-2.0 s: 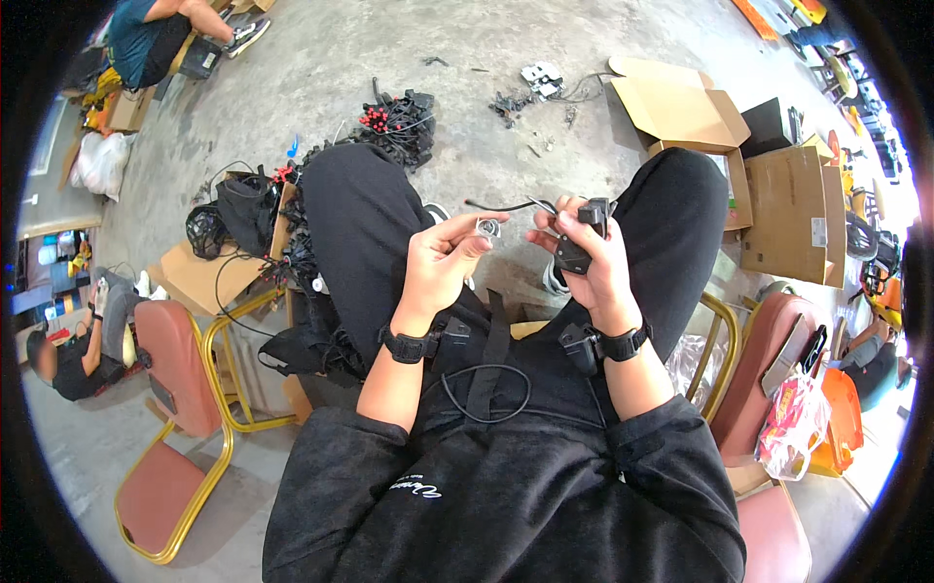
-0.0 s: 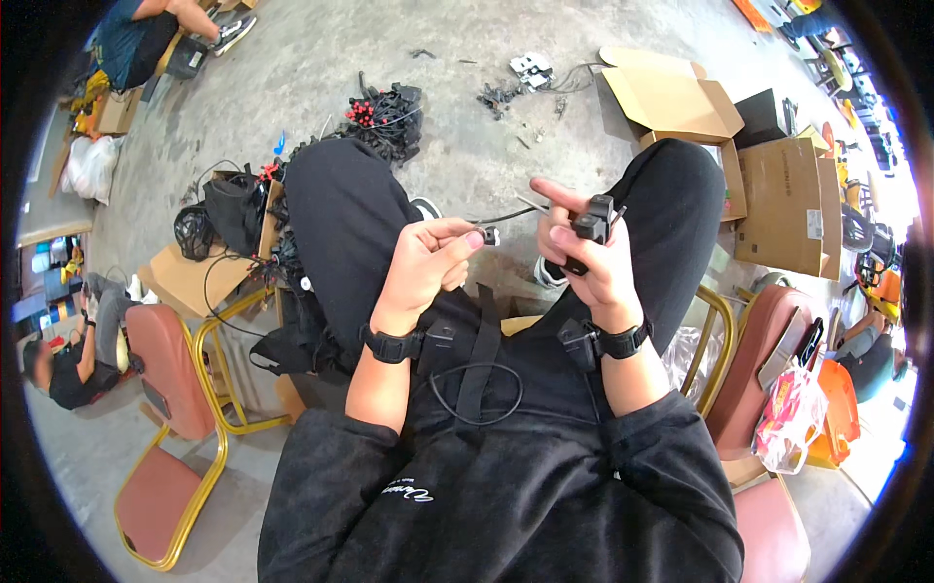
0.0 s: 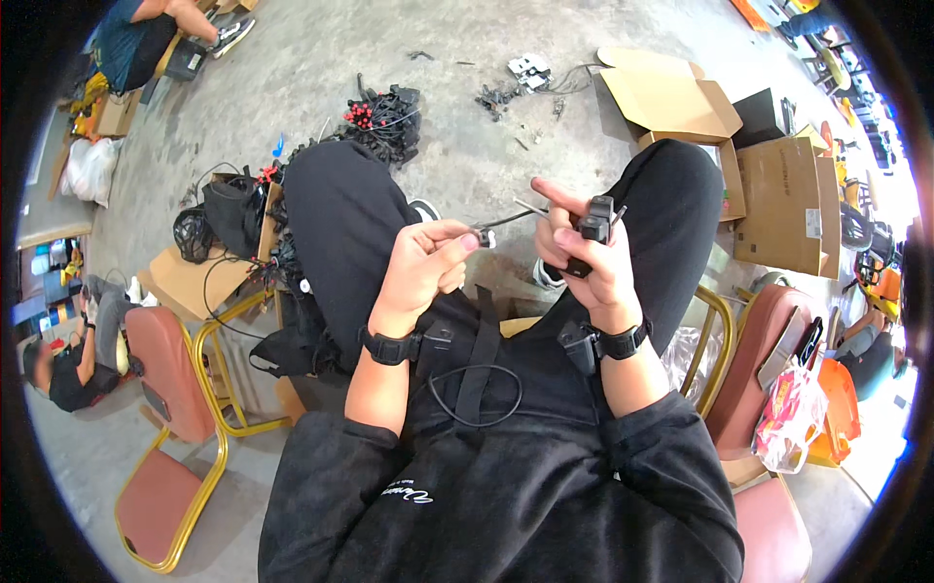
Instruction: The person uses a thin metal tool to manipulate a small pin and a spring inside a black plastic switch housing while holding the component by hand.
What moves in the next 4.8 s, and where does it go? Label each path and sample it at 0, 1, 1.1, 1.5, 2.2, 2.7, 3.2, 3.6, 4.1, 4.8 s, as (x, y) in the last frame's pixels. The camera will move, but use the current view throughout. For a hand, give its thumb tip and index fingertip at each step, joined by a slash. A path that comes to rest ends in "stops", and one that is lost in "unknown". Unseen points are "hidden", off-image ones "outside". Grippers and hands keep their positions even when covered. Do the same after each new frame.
black plastic switch housing with cable: (591, 232) (546, 265) (566, 269) (537, 293) (615, 243) (587, 252) (527, 260) (520, 266) (515, 296) (523, 270)
small metal spring with pin: (483, 238) (475, 241) (468, 245) (473, 262) (393, 221) (459, 232) (492, 248) (487, 252) (481, 276) (484, 261)
thin metal rod tool: (527, 206) (529, 200) (542, 197) (544, 208) (582, 181) (583, 182) (533, 193) (527, 197) (502, 230) (503, 215)
left hand: (470, 239)/(481, 240) (457, 236)/(476, 252) (451, 245)/(479, 251) (453, 254)/(481, 256) (377, 228)/(410, 223) (438, 228)/(459, 238) (478, 246)/(489, 251) (475, 247)/(484, 254) (476, 273)/(476, 279) (476, 257)/(478, 266)
right hand: (559, 237)/(537, 184) (508, 278)/(504, 225) (513, 277)/(520, 232) (501, 282)/(501, 250) (552, 234)/(563, 203) (532, 254)/(550, 203) (503, 265)/(502, 232) (503, 268)/(500, 239) (518, 302)/(495, 272) (508, 289)/(498, 248)

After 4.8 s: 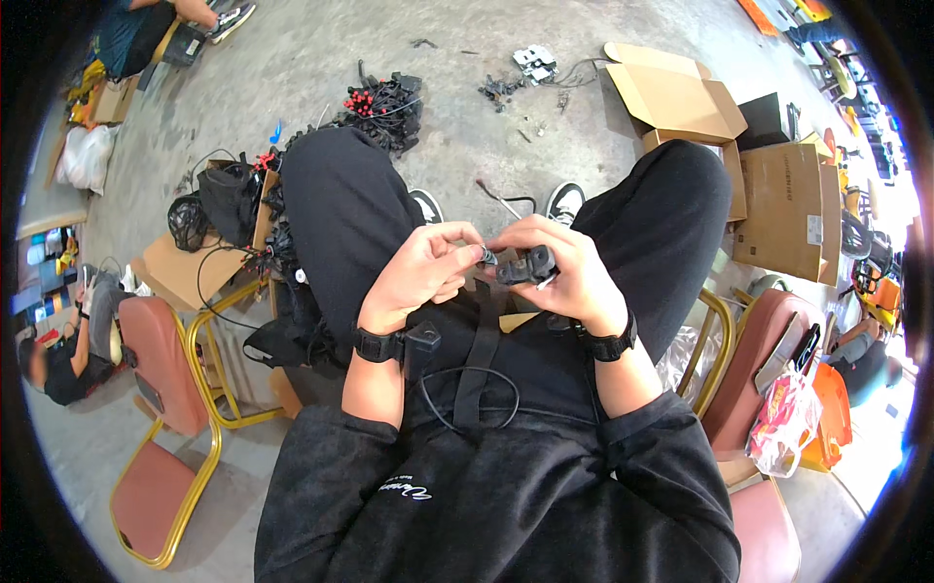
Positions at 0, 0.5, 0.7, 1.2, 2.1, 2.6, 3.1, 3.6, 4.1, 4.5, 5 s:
black plastic switch housing with cable: (528, 267) (524, 250) (512, 253) (547, 233) (542, 235) (551, 229) (556, 235) (546, 249) (545, 252) (555, 231) (545, 239)
small metal spring with pin: (489, 257) (492, 237) (486, 232) (498, 221) (487, 221) (496, 216) (499, 227) (499, 231) (496, 234) (501, 225) (494, 240)
thin metal rod tool: (509, 210) (527, 195) (529, 194) (526, 194) (520, 194) (527, 189) (523, 193) (526, 195) (522, 197) (514, 199) (509, 204)
left hand: (480, 252)/(481, 261) (483, 234)/(488, 240) (477, 229)/(482, 234) (482, 220)/(495, 208) (475, 224)/(476, 205) (484, 222)/(482, 212) (484, 237)/(487, 228) (480, 237)/(483, 228) (482, 239)/(483, 230) (492, 234)/(492, 217) (478, 233)/(490, 225)
right hand: (513, 286)/(504, 244) (505, 274)/(508, 233) (500, 267)/(505, 229) (507, 240)/(512, 234) (494, 238)/(512, 221) (504, 230)/(523, 217) (506, 237)/(531, 227) (501, 245)/(519, 231) (503, 249)/(514, 234) (506, 238)/(522, 219) (500, 256)/(509, 238)

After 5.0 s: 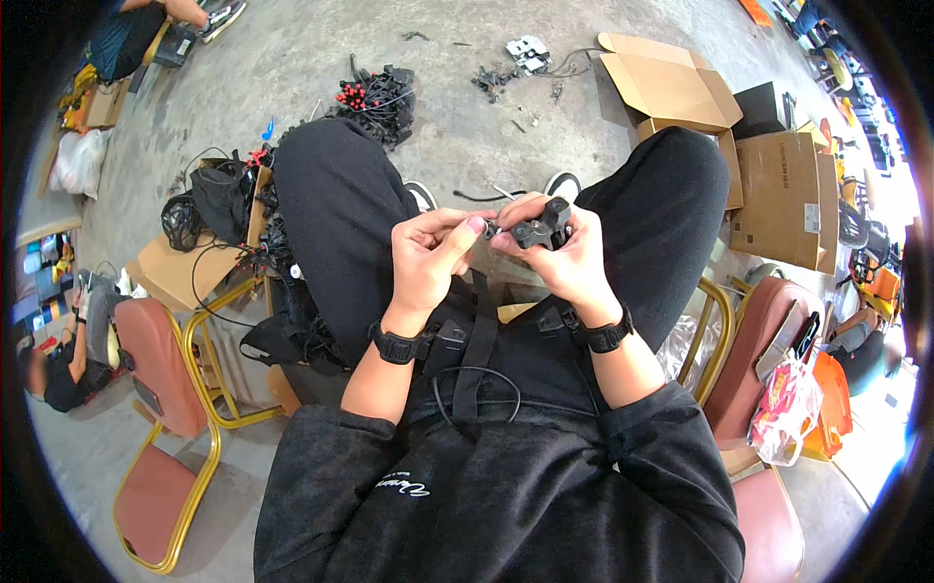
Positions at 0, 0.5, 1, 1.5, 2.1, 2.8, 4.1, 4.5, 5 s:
black plastic switch housing with cable: (543, 227) (540, 222) (542, 216) (514, 218) (514, 245) (516, 266) (509, 258) (503, 233) (508, 234)
small metal spring with pin: (490, 229) (492, 222) (493, 222) (474, 208) (484, 235) (493, 260) (486, 247) (481, 233) (489, 241)
thin metal rod tool: (505, 192) (502, 190) (528, 194) (554, 199) (540, 213) (520, 222) (512, 220) (526, 230) (527, 234)
left hand: (474, 223)/(487, 214) (474, 221)/(486, 210) (490, 236)/(485, 204) (467, 217)/(464, 197) (471, 240)/(472, 216) (479, 266)/(485, 245) (476, 256)/(486, 228) (468, 240)/(465, 217) (473, 247)/(476, 226)
right hand: (498, 245)/(506, 227) (497, 238)/(502, 204) (504, 228)/(502, 215) (531, 207)/(502, 209) (520, 216)/(482, 248) (502, 237)/(506, 281) (499, 230)/(485, 260) (496, 267)/(477, 199) (494, 255)/(469, 220)

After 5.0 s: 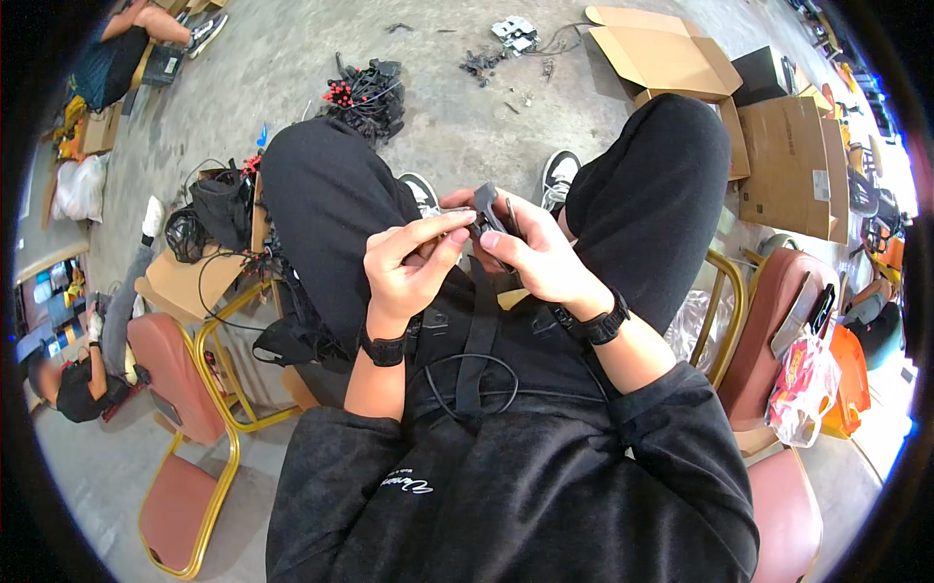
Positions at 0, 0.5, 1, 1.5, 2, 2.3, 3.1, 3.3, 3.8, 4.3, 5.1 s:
small metal spring with pin: (474, 227) (477, 232) hidden hidden hidden hidden hidden hidden hidden hidden (432, 213)
thin metal rod tool: (512, 217) (518, 221) (506, 211) (485, 217) (492, 211) (493, 206) (486, 217) (483, 223) (486, 210) (489, 207) (503, 195)
left hand: (458, 235)/(459, 213) (464, 237)/(461, 220) (461, 232)/(470, 211) (452, 227)/(454, 208) (455, 236)/(457, 205) (463, 234)/(462, 201) (456, 234)/(453, 209) (453, 245)/(453, 222) (458, 230)/(456, 206) (459, 225)/(457, 198) (413, 206)/(428, 193)
right hand: (478, 242)/(451, 208) (481, 240)/(457, 216) (469, 248)/(463, 190) (470, 251)/(469, 168) (475, 237)/(467, 173) (477, 234)/(478, 179) (475, 248)/(467, 182) (475, 253)/(468, 181) (475, 239)/(476, 164) (473, 235)/(477, 172) (489, 212)/(483, 177)

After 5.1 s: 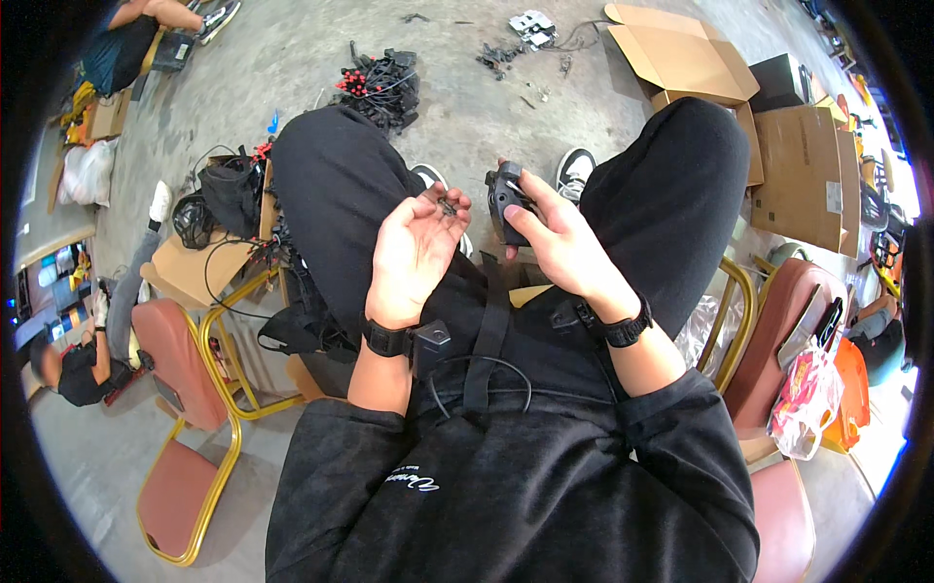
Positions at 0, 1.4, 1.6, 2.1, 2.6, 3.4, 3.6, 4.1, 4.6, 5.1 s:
black plastic switch housing with cable: (508, 200) (497, 236) (496, 238) (499, 236) (499, 236) (548, 193) stops
small metal spring with pin: (447, 207) (479, 213) (480, 216) hidden hidden (473, 189) (476, 184) (448, 200) (467, 206) (471, 206)
thin metal rod tool: (520, 191) hidden hidden hidden hidden (506, 159) (504, 158) (496, 151) (501, 148) (506, 145)
left hand: (428, 199)/(443, 186) (468, 208)/(474, 195) (475, 212)/(482, 202) (470, 217)/(490, 199) (460, 198)/(466, 176) (447, 188)/(479, 179) (451, 195)/(476, 174) (437, 187)/(458, 201) (455, 190)/(481, 180) (472, 202)/(487, 211)
right hand: (505, 209)/(499, 172) (499, 213)/(488, 205) (499, 211)/(489, 210) (497, 211)/(480, 210) (493, 202)/(470, 211) (573, 184)/(522, 155) (569, 180)/(516, 151) (573, 180)/(516, 147) (578, 177)/(519, 148) (573, 185)/(523, 146)

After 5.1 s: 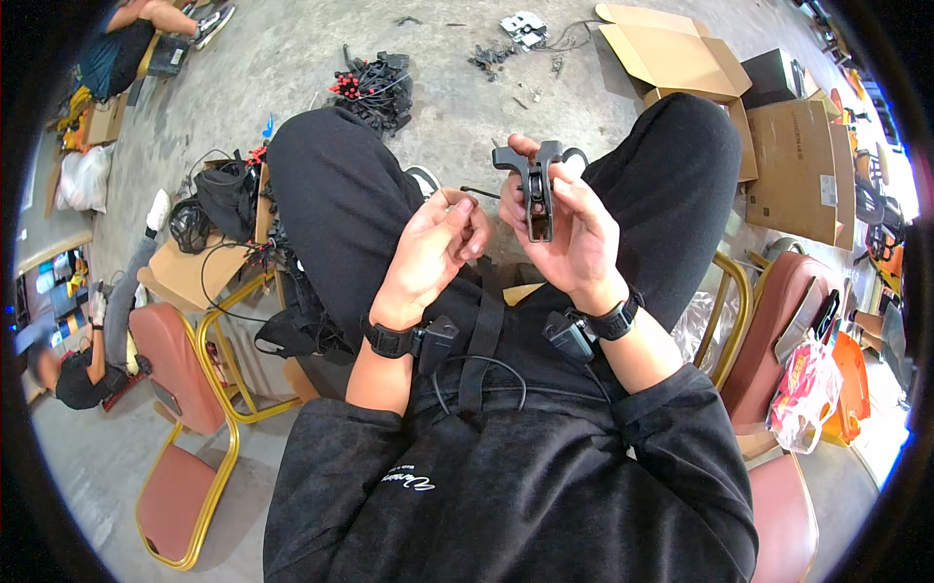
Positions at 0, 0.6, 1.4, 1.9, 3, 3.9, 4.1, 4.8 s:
black plastic switch housing with cable: (534, 187) (522, 194) (507, 198) (519, 194) (514, 196) stops
small metal spring with pin: (463, 204) (469, 203) (486, 198) (504, 200) (482, 204) stops
left hand: (463, 201)/(479, 210) (459, 195)/(472, 186) (480, 205)/(483, 193) (498, 210)/(495, 186) (471, 211)/(452, 190) (483, 216)/(463, 199) (484, 216)/(459, 199) (479, 213)/(470, 196)
right hand: (563, 182)/(513, 144) (544, 186)/(505, 156) (522, 195)/(497, 164) (541, 179)/(500, 162) (533, 189)/(500, 168) (519, 197)/(494, 168) (518, 198)/(497, 167) (521, 201)/(502, 166)

